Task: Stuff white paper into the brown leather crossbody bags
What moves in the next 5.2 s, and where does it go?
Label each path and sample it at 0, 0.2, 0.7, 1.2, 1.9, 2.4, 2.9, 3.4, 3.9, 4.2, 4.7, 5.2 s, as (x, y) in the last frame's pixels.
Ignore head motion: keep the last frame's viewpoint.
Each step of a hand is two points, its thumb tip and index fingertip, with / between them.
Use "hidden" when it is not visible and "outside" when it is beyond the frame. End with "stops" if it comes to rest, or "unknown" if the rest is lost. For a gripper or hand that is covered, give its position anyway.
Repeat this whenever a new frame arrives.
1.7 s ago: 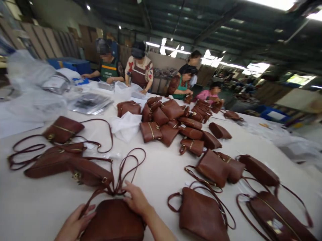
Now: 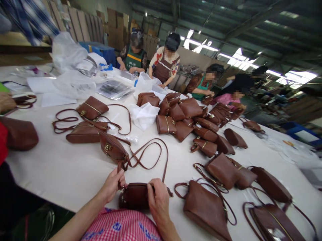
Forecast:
brown leather crossbody bag with gold clasp: (138, 197) (144, 200) (148, 196) (134, 193) (140, 190) (146, 195) (149, 192) (149, 193) (154, 194) (152, 197) (157, 196) (153, 196)
left hand: (126, 169)/(122, 174) (128, 173)/(125, 178) (135, 198)/(141, 191) (124, 189)/(126, 184) (129, 183)/(129, 186) (128, 194)/(129, 188) (132, 200)/(141, 187) (134, 199)/(139, 194) (159, 186)/(164, 184) (155, 191)/(157, 194) (157, 188)/(154, 192) (155, 182)/(153, 186)
right hand: (153, 185)/(150, 189) (172, 194)/(170, 196) (134, 174)/(132, 177) (209, 139)/(209, 141) outside unknown

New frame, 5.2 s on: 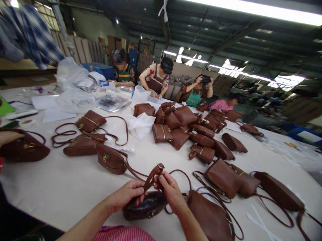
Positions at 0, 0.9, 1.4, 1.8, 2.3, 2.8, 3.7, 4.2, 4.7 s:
brown leather crossbody bag with gold clasp: (145, 206) (139, 211) (140, 210) (140, 208) (144, 209) (141, 210) (147, 210) (145, 211) (137, 211)
left hand: (147, 190)/(147, 195) (147, 190)/(145, 193) (146, 190)/(145, 193) (144, 193)/(143, 197) (150, 198)/(150, 199) (147, 201)/(150, 200) (149, 199)/(150, 203) (155, 199)/(155, 201) (143, 195)/(142, 200)
right hand: (161, 175)/(157, 176) (149, 179)/(150, 163) (151, 180)/(148, 184) (155, 177)/(153, 172) (164, 181)/(164, 183) (156, 187)/(153, 183) (197, 202)/(195, 202) (158, 197)/(161, 197) (211, 196)/(210, 204)

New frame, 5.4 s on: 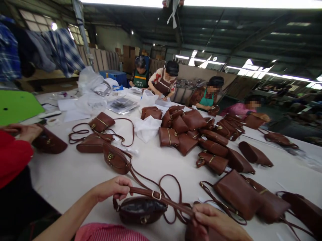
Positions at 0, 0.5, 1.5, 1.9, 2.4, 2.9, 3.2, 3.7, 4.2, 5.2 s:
brown leather crossbody bag with gold clasp: (142, 210) (143, 211) (144, 208) (140, 209) (138, 208) (144, 204) (143, 204) (143, 200) (145, 198) (143, 202)
left hand: (131, 193)/(131, 196) (145, 200)/(147, 199) (141, 181)/(142, 184) (139, 183)/(143, 186) (141, 189)/(151, 177) (141, 186)/(143, 187) (140, 190)/(144, 190) (136, 169)/(138, 178) (141, 167)/(148, 169) (145, 169)/(146, 182)
right hand: (195, 215)/(196, 227) (177, 202)/(170, 208) (191, 188)/(188, 176) (152, 177)/(149, 175) (143, 162)/(139, 164) (156, 156)/(155, 156) (153, 153)/(148, 156) (159, 171)/(159, 176) (143, 154)/(138, 160) (152, 169)/(151, 173)

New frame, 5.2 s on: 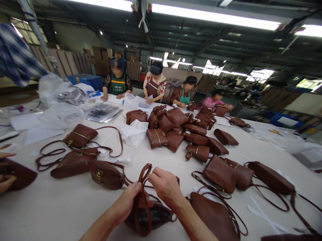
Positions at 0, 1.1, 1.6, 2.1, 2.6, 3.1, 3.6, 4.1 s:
brown leather crossbody bag with gold clasp: (148, 216) (142, 219) (138, 219) (145, 221) (146, 217) (147, 215) (149, 224) (149, 219)
left hand: (143, 180)/(147, 193) (145, 180)/(146, 183) (139, 178)/(142, 185) (142, 186)/(144, 196) (145, 186)/(147, 198) (150, 192)/(143, 198) (150, 222)/(148, 218) (148, 199)/(145, 205)
right hand: (150, 177)/(150, 182) (146, 184)/(143, 182) (142, 196)/(138, 180) (140, 188)/(143, 185) (148, 179)/(151, 171) (145, 180)/(147, 171) (144, 204)/(144, 203) (139, 189)/(132, 186)

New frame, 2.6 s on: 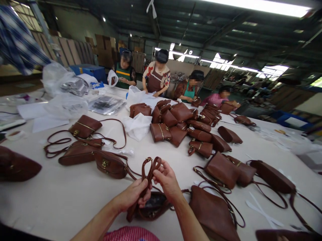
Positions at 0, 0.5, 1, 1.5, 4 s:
brown leather crossbody bag with gold clasp: (151, 206) (152, 204) (153, 212) (153, 207) hidden
left hand: (150, 177)/(151, 188) (155, 182)/(148, 188) (155, 210)/(152, 207) (153, 190)/(149, 194) unknown
right hand: (153, 170)/(155, 163) (151, 171)/(152, 163) (150, 194)/(149, 192) (145, 179)/(137, 176) unknown

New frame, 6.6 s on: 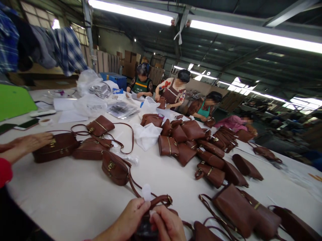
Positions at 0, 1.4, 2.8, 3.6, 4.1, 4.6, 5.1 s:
brown leather crossbody bag with gold clasp: (146, 230) (148, 229) (150, 229) (151, 229) (151, 234) (154, 235) (150, 221)
white paper strip: (148, 201) (154, 206) (157, 209) (155, 215) (151, 216) (157, 216) (144, 180)
left hand: (154, 200)/(150, 213) (153, 206)/(154, 218) (149, 210)/(158, 211) (149, 211)/(151, 216) (149, 211)/(149, 213) (158, 225)/(157, 228) (155, 191)/(149, 203)
right hand: (153, 215)/(149, 221) (155, 202)/(153, 201) (159, 207)/(160, 213) (160, 208)/(157, 215) (156, 208)/(152, 211) (160, 195)/(157, 202) (176, 191)/(177, 180)

